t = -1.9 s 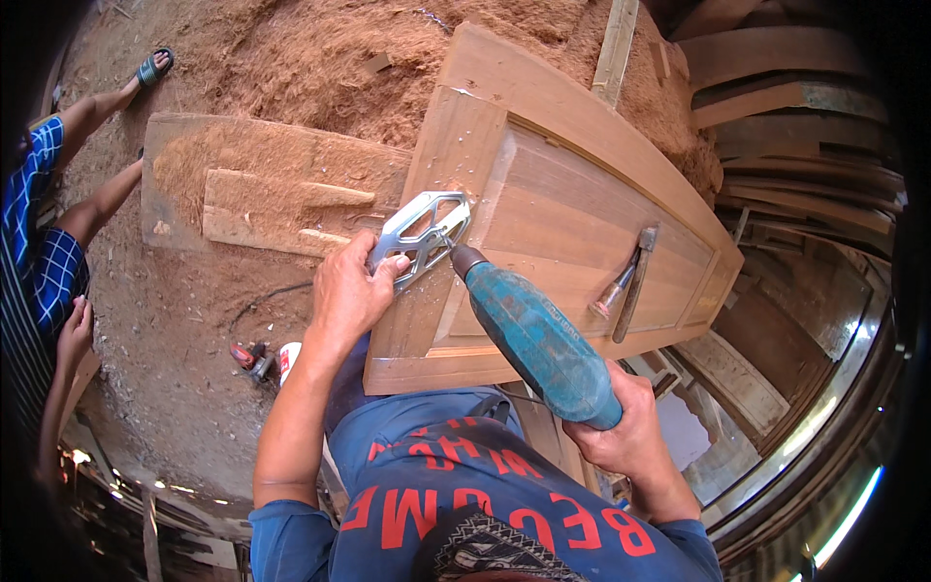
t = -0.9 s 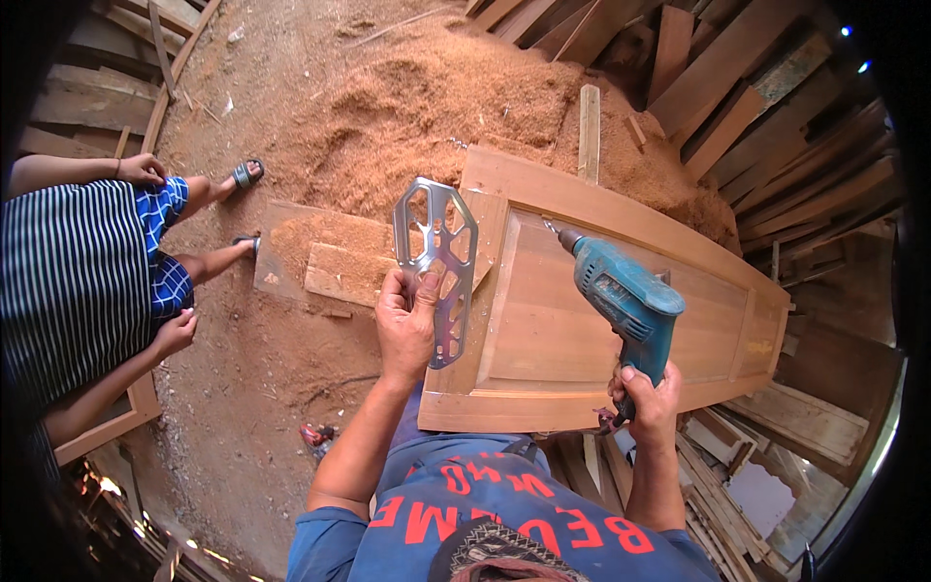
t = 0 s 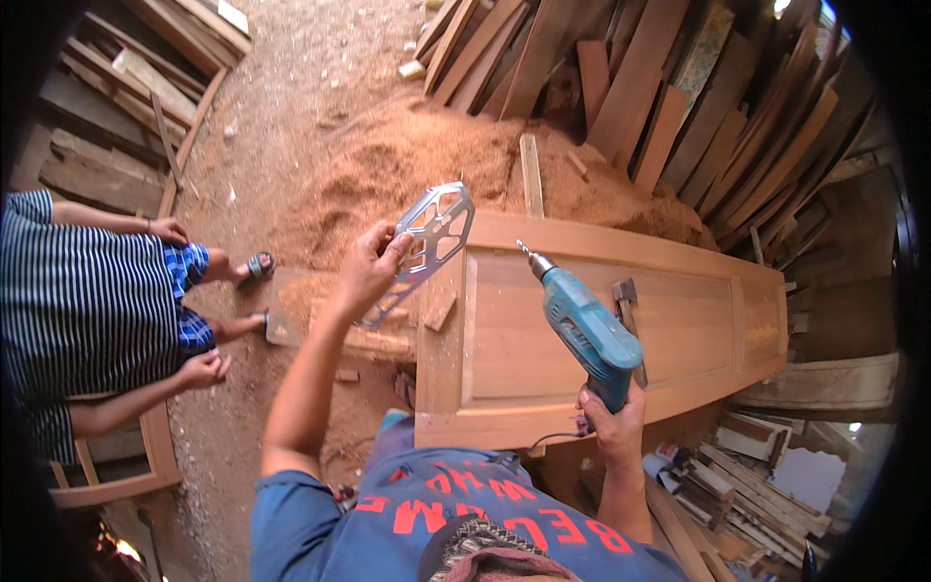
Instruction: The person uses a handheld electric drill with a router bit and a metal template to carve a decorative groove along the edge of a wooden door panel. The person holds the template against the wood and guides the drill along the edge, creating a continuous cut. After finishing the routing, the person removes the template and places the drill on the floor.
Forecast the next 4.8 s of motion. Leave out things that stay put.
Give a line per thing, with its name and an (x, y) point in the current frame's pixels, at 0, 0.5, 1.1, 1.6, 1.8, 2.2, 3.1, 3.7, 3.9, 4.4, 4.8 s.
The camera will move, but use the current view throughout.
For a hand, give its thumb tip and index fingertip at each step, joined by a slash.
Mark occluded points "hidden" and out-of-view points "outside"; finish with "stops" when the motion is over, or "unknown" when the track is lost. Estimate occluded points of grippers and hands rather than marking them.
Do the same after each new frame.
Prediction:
teal electric drill: (591, 326) (542, 355) (500, 325) (488, 314) stops
silver metal template with cutouts: (419, 250) (394, 293) (401, 212) (411, 219) (412, 222) stops
left hand: (405, 238)/(404, 243) (409, 284)/(402, 278) (418, 222)/(413, 221) (420, 223)/(415, 221) (420, 222)/(413, 220) stops
right hand: (579, 392)/(589, 386) (549, 420)/(556, 408) (513, 372)/(518, 353) (503, 359)/(505, 338) (500, 355)/(503, 334) (501, 355)/(504, 336) (494, 354)/(499, 340) stops

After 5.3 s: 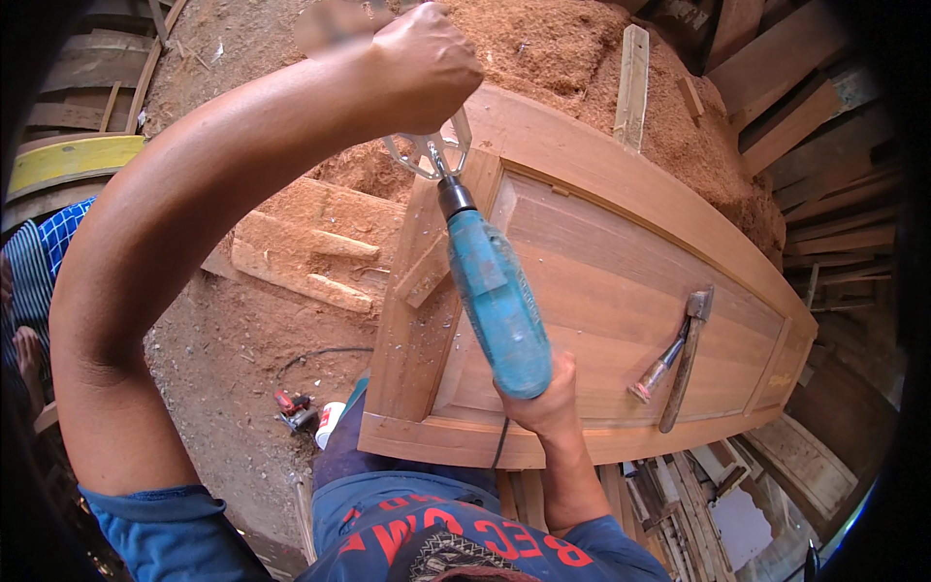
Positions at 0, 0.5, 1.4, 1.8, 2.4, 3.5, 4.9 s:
teal electric drill: (495, 295) (490, 304) (470, 319) (487, 301) (476, 328) outside (536, 326)
silver metal template with cutouts: (409, 105) (405, 105) (363, 85) (330, 107) (379, 202) hidden (25, 326)
left hand: (420, 93)/(412, 97) (410, 103)/(408, 104) (406, 128)/(397, 129) (384, 133)/(378, 132) (374, 225)/(366, 226) (129, 110)/(115, 157) (45, 339)/(37, 332)
right hand: (499, 369)/(508, 344) (501, 379)/(515, 334) (509, 387)/(514, 347) (508, 385)/(521, 343) (481, 422)/(501, 384) outside (544, 386)/(561, 348)

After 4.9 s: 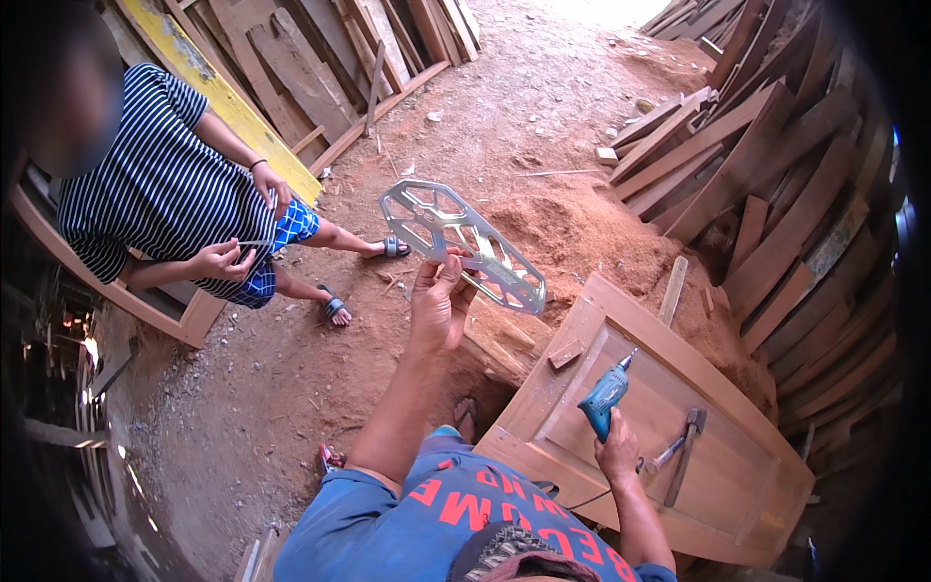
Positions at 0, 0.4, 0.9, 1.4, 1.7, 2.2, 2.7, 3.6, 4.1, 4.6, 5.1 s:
teal electric drill: (604, 397) (603, 401) (599, 401) (597, 404) (598, 405) (598, 404) (597, 404) (594, 399) (538, 408) (500, 409) (490, 408)
silver metal template with cutouts: (463, 244) (416, 207) (407, 166) (395, 162) (395, 164) (391, 168) (335, 15) stops
left hand: (451, 258)/(451, 251) (405, 222)/(408, 214) (394, 185)/(394, 176) (383, 177)/(383, 167) (379, 184)/(384, 175) (376, 186)/(376, 177) (385, 181)/(383, 172) (489, 353)/(489, 349) (544, 371)/(550, 386) (522, 387)/(521, 381) (510, 388)/(509, 383)
right hand: (598, 439)/(615, 407) (597, 440)/(612, 412) (587, 441)/(608, 414) (584, 441)/(608, 414) (585, 441)/(609, 414) (585, 443)/(610, 414) (585, 442)/(610, 413) (574, 445)/(603, 421) (530, 459)/(555, 425) (500, 460)/(521, 414) (493, 456)/(511, 417)

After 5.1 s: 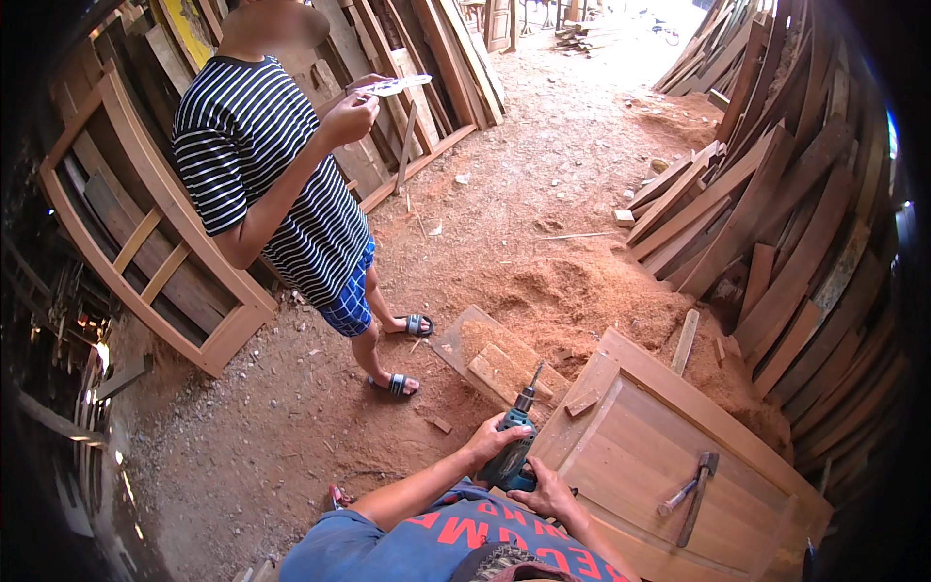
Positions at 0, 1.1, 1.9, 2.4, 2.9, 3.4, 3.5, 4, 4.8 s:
teal electric drill: (508, 450) (508, 450) (503, 459) (504, 466) (505, 519) (506, 539) (505, 541) (496, 550) (443, 518)
left hand: (529, 429)/(527, 426) (529, 435)/(529, 425) (511, 408)/(528, 428) (520, 408)/(525, 424) (535, 482)/(526, 487) (534, 508)/(524, 511) (532, 510)/(522, 513) (518, 517)/(510, 524) (449, 475)/(449, 479)
right hand: (508, 496)/(527, 460) (509, 493)/(522, 466) (509, 510)/(526, 470) (517, 520)/(529, 479) (526, 547)/(531, 531) (525, 564)/(529, 551) (526, 565)/(529, 552) (521, 571)/(522, 557) (470, 552)/(466, 528)

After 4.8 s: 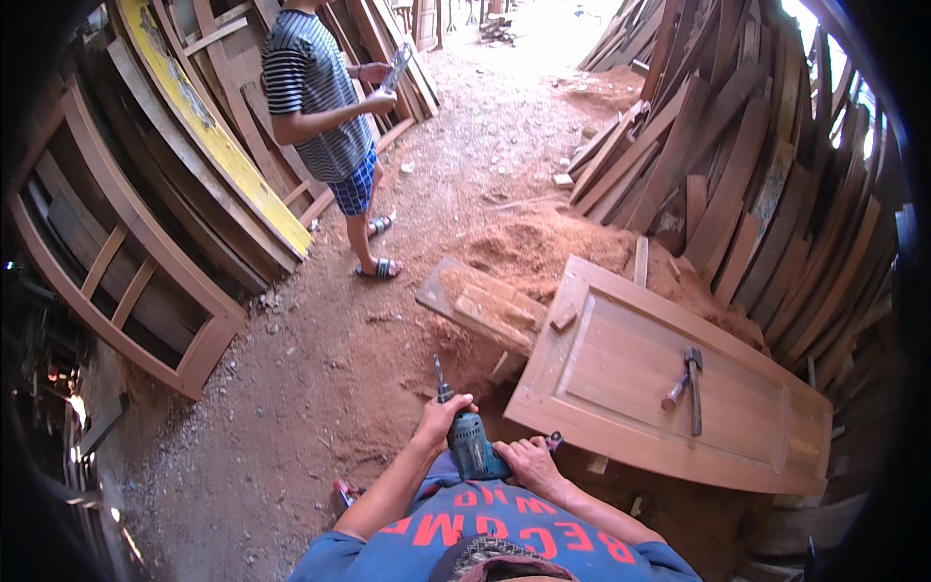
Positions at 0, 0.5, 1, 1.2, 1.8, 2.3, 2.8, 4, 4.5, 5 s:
teal electric drill: (471, 445) (457, 386) (593, 378) (600, 378) (600, 372) (599, 376) (601, 375) (460, 492) (405, 485) (409, 500)
left hand: (468, 395)/(468, 401) (413, 374)/(414, 379) (386, 442)/(380, 445) (388, 440)/(383, 443) (379, 434)/(376, 436) (344, 440)/(343, 441) (358, 407)/(358, 407) (402, 387)/(392, 375) (397, 405)/(427, 380) (388, 416)/(412, 388)
right hand: (507, 476)/(496, 447) (476, 427)/(479, 400) (579, 408)/(603, 393) (583, 410)/(609, 394) (584, 398)/(616, 380) (552, 323)/(572, 313) (582, 413)/(609, 407) (432, 481)/(429, 490) (405, 474)/(392, 471) (393, 500)/(384, 505)

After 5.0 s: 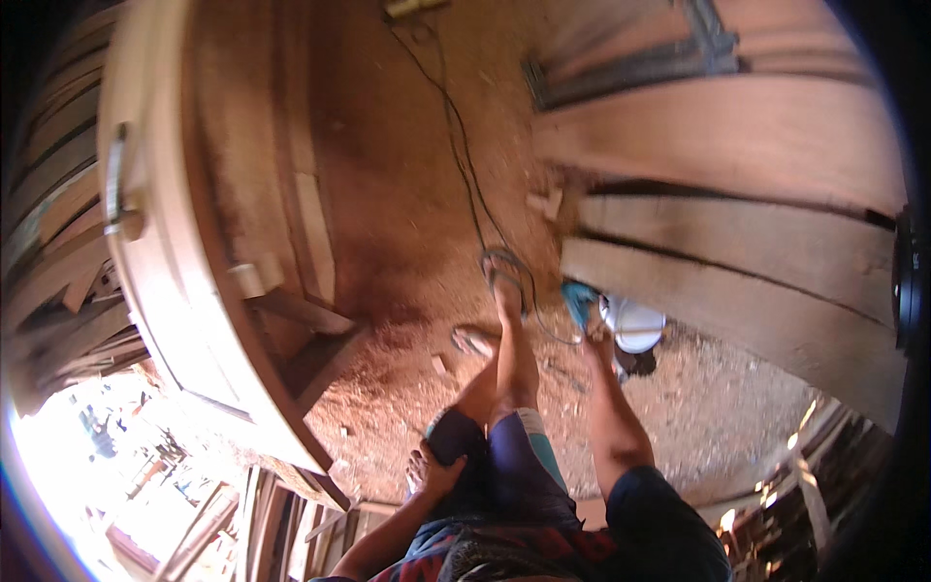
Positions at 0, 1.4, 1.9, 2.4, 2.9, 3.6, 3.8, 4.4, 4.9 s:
wooden-handled hatchet and chisel: (118, 186) (121, 171) (142, 194) hidden hidden hidden hidden hidden hidden
left hand: (473, 463)/(428, 447) (157, 197)/(179, 229) (172, 195)/(188, 214) (112, 71)/(114, 78) outside outside outside unknown
right hand: (590, 327)/(604, 326) (663, 134)/(667, 143) outside outside outside unknown

